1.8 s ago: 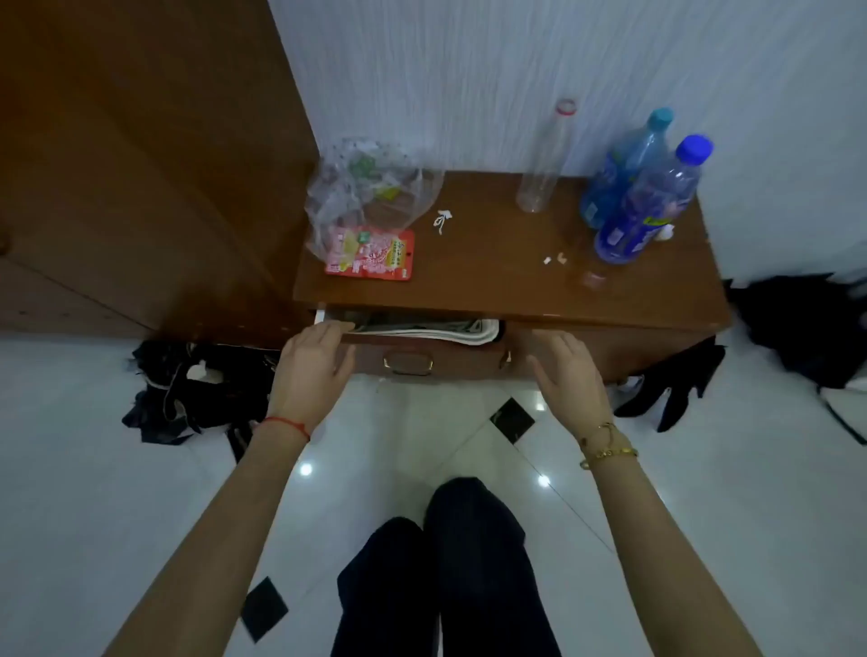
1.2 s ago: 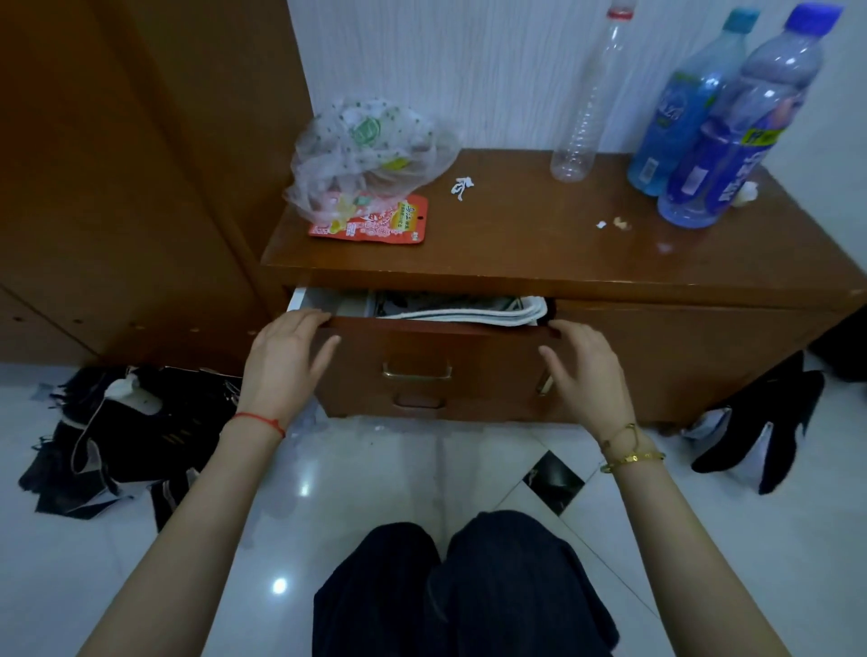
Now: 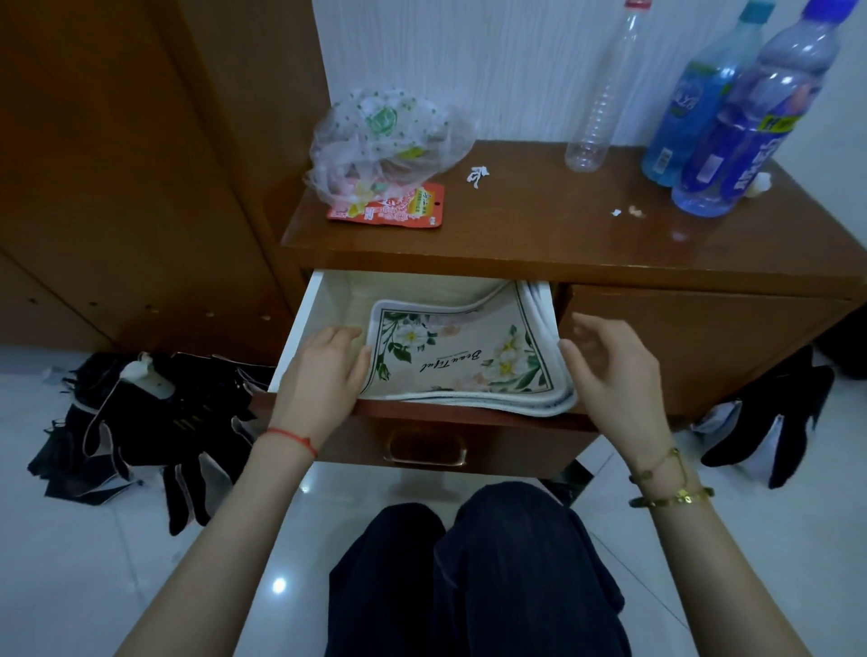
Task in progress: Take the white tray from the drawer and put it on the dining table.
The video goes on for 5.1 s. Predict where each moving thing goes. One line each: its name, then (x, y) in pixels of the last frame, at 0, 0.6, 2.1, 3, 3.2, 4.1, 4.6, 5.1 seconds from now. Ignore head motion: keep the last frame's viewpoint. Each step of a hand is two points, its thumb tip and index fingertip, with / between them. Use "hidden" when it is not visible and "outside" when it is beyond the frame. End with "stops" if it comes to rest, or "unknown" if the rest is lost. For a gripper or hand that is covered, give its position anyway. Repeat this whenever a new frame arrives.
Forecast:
left hand: (364, 348)/(357, 334) (377, 379)/(361, 392) unknown
right hand: (565, 340)/(574, 315) (549, 360)/(550, 326) unknown

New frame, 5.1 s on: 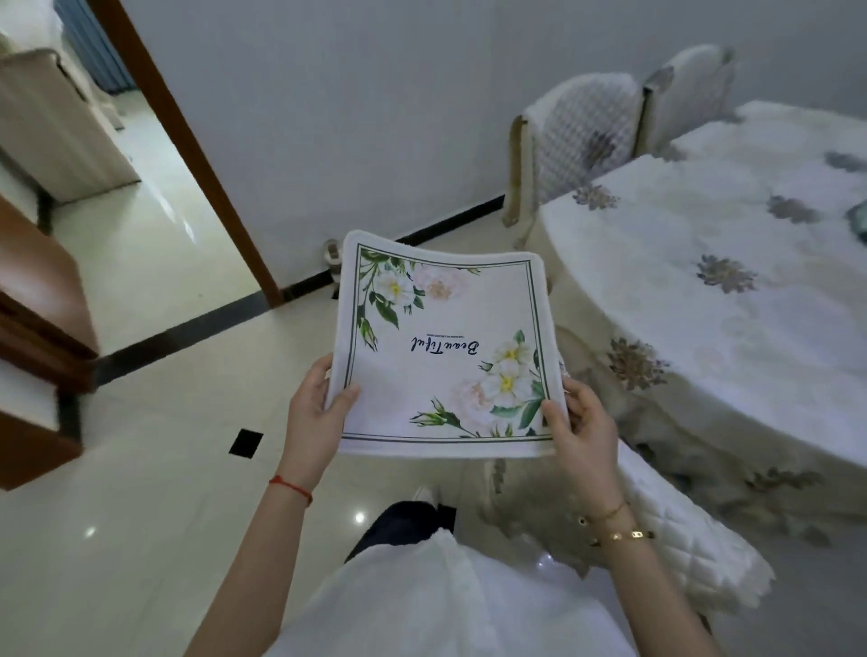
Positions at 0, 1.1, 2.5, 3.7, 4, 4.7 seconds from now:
white floral tray with 'Beautiful' lettering: (446, 348) (670, 314) (658, 356) (662, 354) (668, 346) (670, 339)
left hand: (357, 387)/(353, 357) (625, 248)/(632, 237) (695, 266)/(706, 256) (661, 277)/(670, 262) (650, 286)/(660, 268) (652, 300)/(656, 283)
right hand: (544, 404)/(548, 382) (735, 335)/(747, 328) (726, 285)/(739, 281) (731, 323)/(755, 316) (711, 329)/(738, 322) (683, 328)/(717, 322)

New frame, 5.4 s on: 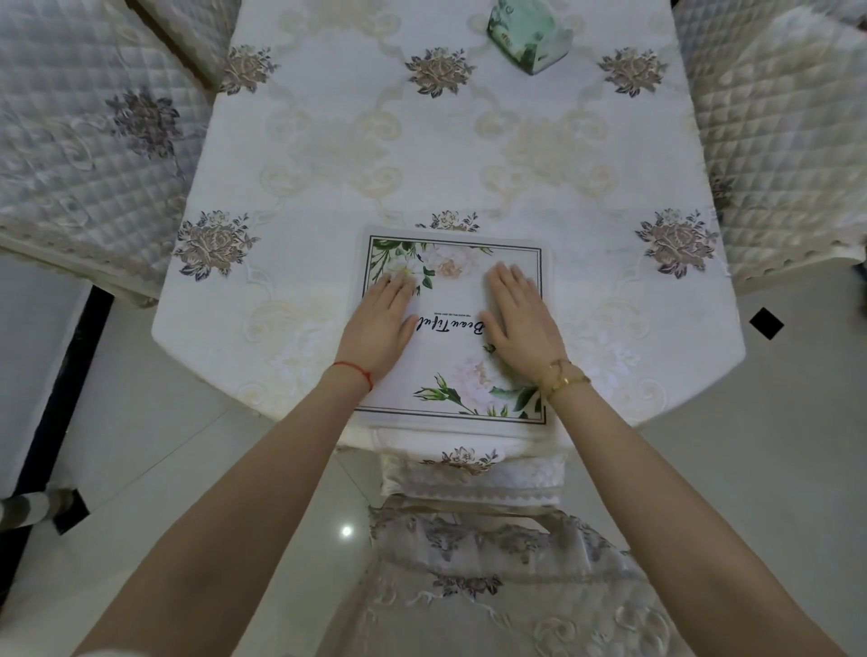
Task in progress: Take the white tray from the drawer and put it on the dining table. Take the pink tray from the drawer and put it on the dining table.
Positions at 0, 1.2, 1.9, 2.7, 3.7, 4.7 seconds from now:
white floral tray with 'Beautiful' lettering: (454, 326) (450, 321) (452, 301) (452, 301) hidden hidden
left hand: (413, 314)/(408, 278) (365, 431)/(353, 384) outside outside outside outside
right hand: (484, 309)/(496, 270) (541, 437)/(555, 392) outside outside outside outside

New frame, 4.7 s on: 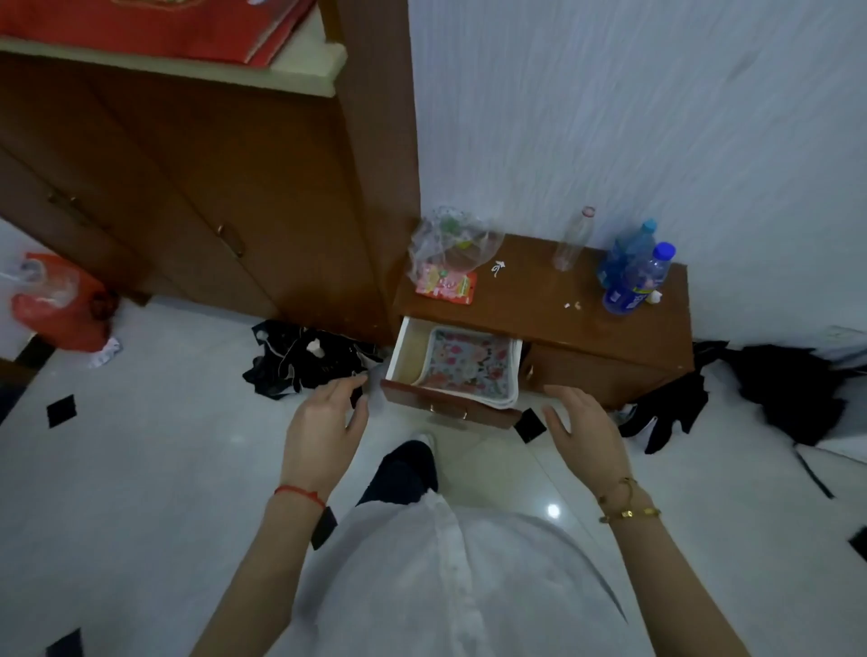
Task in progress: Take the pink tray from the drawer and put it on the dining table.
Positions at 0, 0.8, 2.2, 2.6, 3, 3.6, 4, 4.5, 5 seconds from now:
pink floral tray: (469, 363) (469, 363) (469, 368) (475, 371) (503, 346) (567, 368) (701, 518) outside outside
left hand: (361, 400)/(360, 379) (420, 337)/(423, 330) (429, 380)/(425, 376) (425, 379)/(425, 368) (435, 344)/(437, 326) (494, 326)/(513, 309) (632, 422)/(665, 412) outside outside
right hand: (546, 409)/(546, 390) (511, 353)/(514, 347) (515, 384)/(517, 377) (529, 402)/(533, 399) (562, 402)/(571, 393) (591, 473)/(610, 472) (672, 654)/outside outside outside

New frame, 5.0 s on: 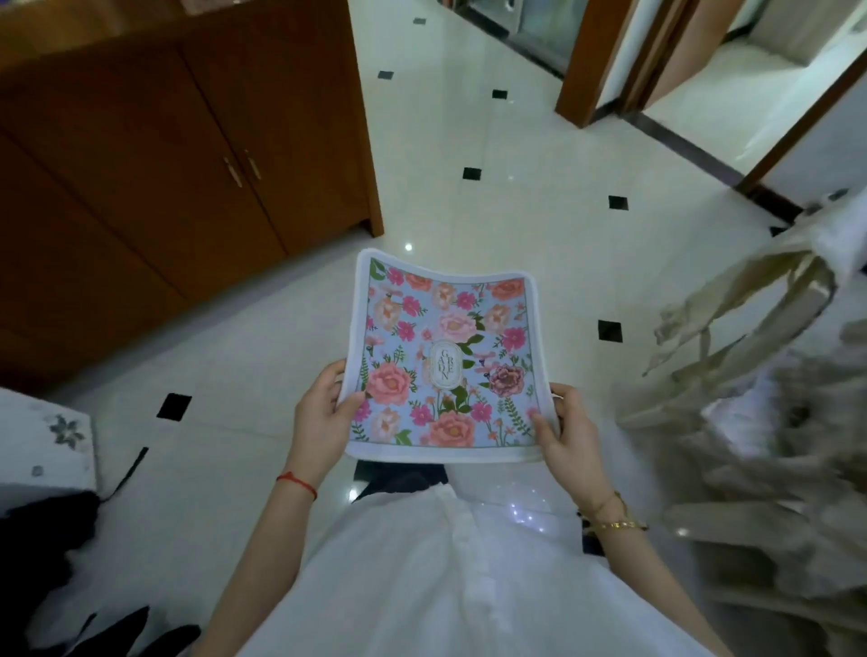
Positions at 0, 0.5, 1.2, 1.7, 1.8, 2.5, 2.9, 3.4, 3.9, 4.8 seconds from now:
pink floral tray: (444, 362) (562, 194) (750, 95) outside outside outside outside outside outside outside
left hand: (363, 393)/(360, 365) (493, 193)/(501, 173) (690, 85)/(699, 73) (833, 29)/(842, 23) (865, 26)/outside outside outside outside outside outside
right hand: (533, 411)/(543, 395) (616, 255)/(628, 251) (785, 144)/(797, 143) outside outside outside outside outside outside outside

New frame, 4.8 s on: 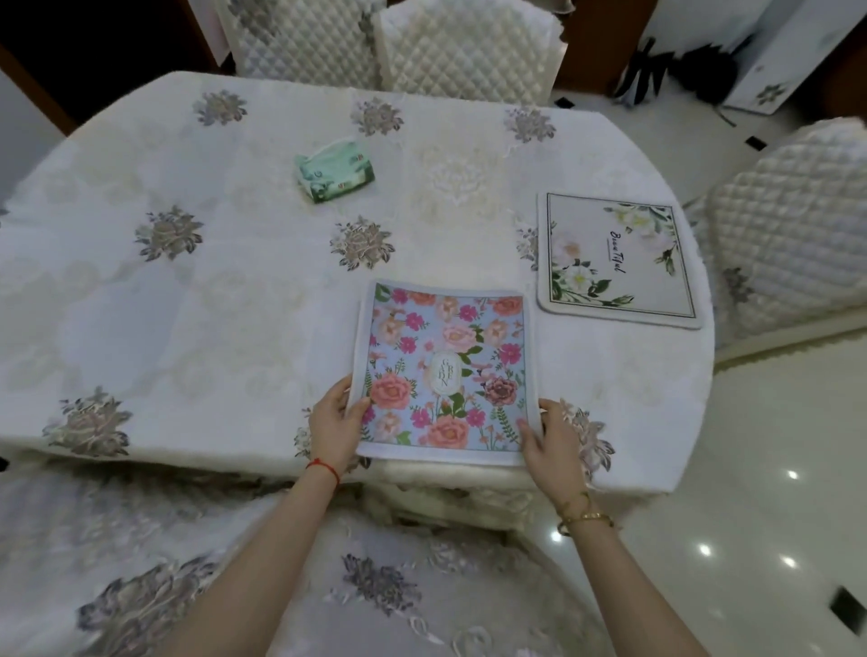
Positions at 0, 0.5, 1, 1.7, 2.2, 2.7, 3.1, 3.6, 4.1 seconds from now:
left hand: (367, 399)/(360, 379) (368, 400)/(354, 369) (387, 333)/(387, 312) (395, 321)/(381, 291) (404, 356)/(393, 317) (419, 421)/(409, 374) (373, 441)/(360, 395) (386, 442)/(369, 399) (416, 358)/(408, 321)
right hand: (519, 420)/(530, 410) (517, 424)/(529, 418) (485, 338)/(489, 317) (503, 330)/(517, 302) (475, 360)/(484, 327) (454, 418)/(469, 378) (513, 447)/(528, 409) (486, 450)/(498, 408) (447, 356)/(456, 324)

